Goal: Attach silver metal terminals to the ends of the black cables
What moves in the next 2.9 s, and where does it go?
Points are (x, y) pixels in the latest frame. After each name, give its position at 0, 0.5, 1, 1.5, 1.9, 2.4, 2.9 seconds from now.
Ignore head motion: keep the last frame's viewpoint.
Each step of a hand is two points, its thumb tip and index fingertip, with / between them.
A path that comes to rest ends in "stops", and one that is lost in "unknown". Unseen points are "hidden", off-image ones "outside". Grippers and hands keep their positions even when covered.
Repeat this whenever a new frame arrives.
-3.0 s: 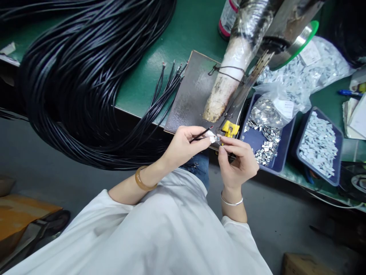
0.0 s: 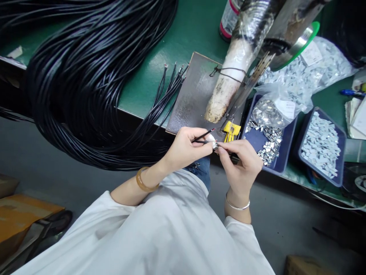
black cable: (201, 137) (203, 133) (202, 135) (204, 143) (203, 146) (197, 137) (200, 139)
silver metal terminal: (216, 145) (219, 135) (218, 138) (220, 141) (218, 147) (217, 139) (219, 141)
left hand: (216, 147)/(214, 150) (216, 138)/(218, 140) (216, 137)/(218, 138) (217, 145)/(213, 150) (221, 149)/(217, 154) (217, 141)/(213, 146) (222, 149)/(217, 150)
right hand: (220, 148)/(218, 146) (221, 140)/(220, 139) (219, 141)/(221, 143) (224, 144)/(226, 141) (223, 149)/(222, 150) (245, 157)/(242, 151) (224, 151)/(227, 151)

